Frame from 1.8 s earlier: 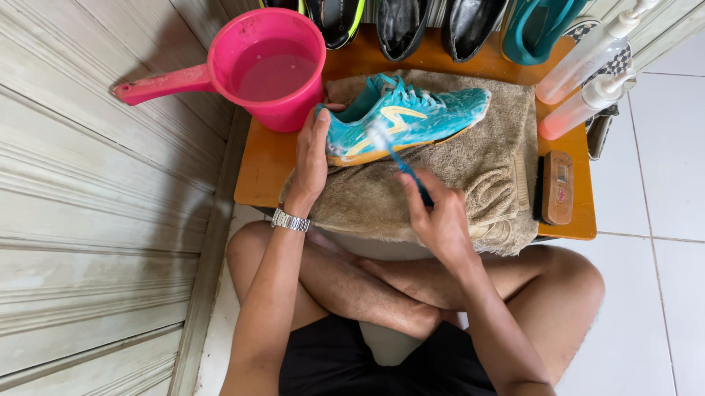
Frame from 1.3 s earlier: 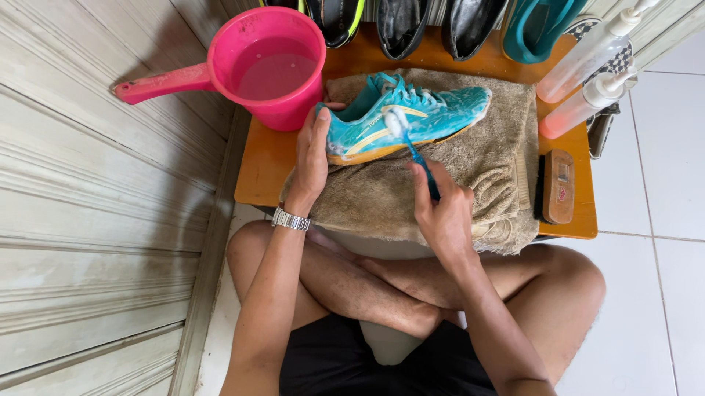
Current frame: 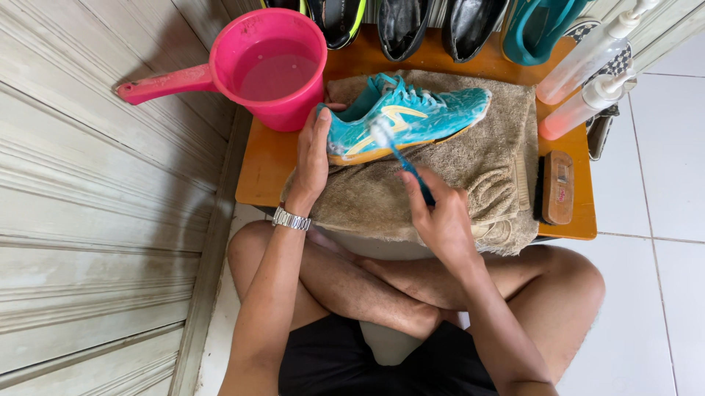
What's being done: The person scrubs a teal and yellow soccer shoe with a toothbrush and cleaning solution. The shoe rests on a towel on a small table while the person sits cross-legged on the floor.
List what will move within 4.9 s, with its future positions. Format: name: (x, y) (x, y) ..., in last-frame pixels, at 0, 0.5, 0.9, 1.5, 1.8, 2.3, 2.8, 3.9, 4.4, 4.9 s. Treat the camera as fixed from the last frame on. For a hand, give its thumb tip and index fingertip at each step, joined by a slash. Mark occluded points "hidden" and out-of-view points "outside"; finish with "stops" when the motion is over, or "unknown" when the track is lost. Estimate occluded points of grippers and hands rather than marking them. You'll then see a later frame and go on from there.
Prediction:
blue toothbrush: (402, 162) (415, 149) (412, 152) (400, 158) (387, 160) (375, 156) (399, 166) (401, 146) (414, 149) (402, 160)
right hand: (407, 176)/(400, 176) (415, 164)/(412, 170) (412, 167)/(405, 172) (400, 172)/(397, 178) (391, 175)/(385, 182) (379, 168)/(377, 167) (408, 181)/(414, 176) (415, 154)/(400, 162) (426, 164)/(409, 171) (412, 174)/(400, 177)

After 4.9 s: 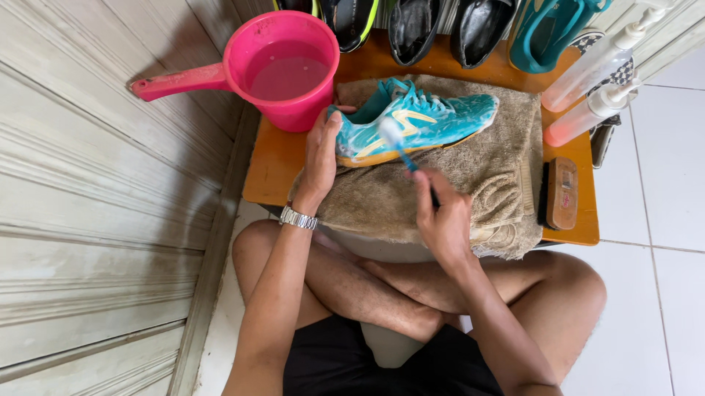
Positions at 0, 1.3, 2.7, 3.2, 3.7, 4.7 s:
blue toothbrush: (410, 163) (421, 162) (439, 153) (427, 159) (430, 159) (440, 154)
right hand: (420, 176)/(408, 179) (435, 171)/(418, 180) (451, 165)/(433, 176) (441, 168)/(423, 180) (443, 169)/(425, 181) (449, 167)/(431, 180)

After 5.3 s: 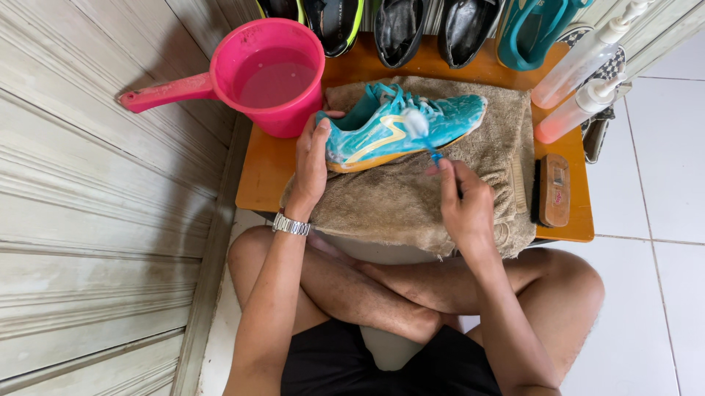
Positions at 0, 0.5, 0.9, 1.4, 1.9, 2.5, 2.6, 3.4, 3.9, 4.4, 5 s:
blue toothbrush: (434, 154) (419, 163) (445, 150) (465, 156) (458, 160) (468, 154) (464, 155) (454, 157) (427, 165) (448, 154) (441, 157)
right hand: (443, 165)/(426, 180) (432, 170)/(416, 186) (455, 160)/(440, 174) (480, 161)/(463, 181) (471, 166)/(454, 184) (479, 159)/(463, 176) (473, 159)/(459, 178) (465, 160)/(451, 180) (439, 173)/(425, 187) (458, 164)/(442, 180) (451, 165)/(434, 182)

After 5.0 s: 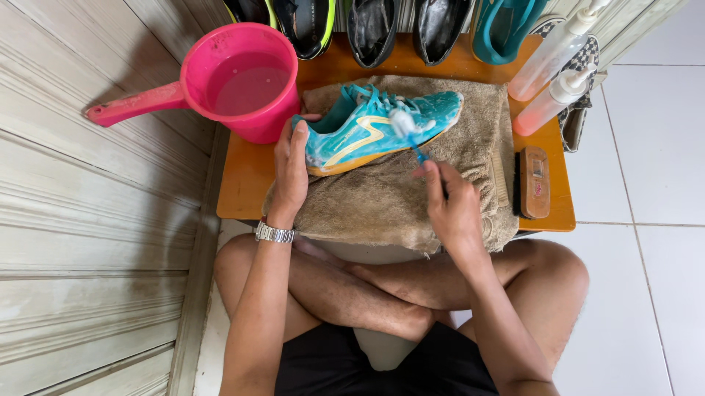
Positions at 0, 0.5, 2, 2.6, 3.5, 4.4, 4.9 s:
blue toothbrush: (420, 155) (419, 154) (394, 163) (408, 156) (406, 156) (412, 152) (402, 161)
right hand: (430, 162)/(414, 181) (428, 162)/(415, 179) (398, 180)/(391, 181) (421, 170)/(401, 178) (411, 168)/(397, 177) (416, 165)/(406, 170) (405, 173)/(394, 177)

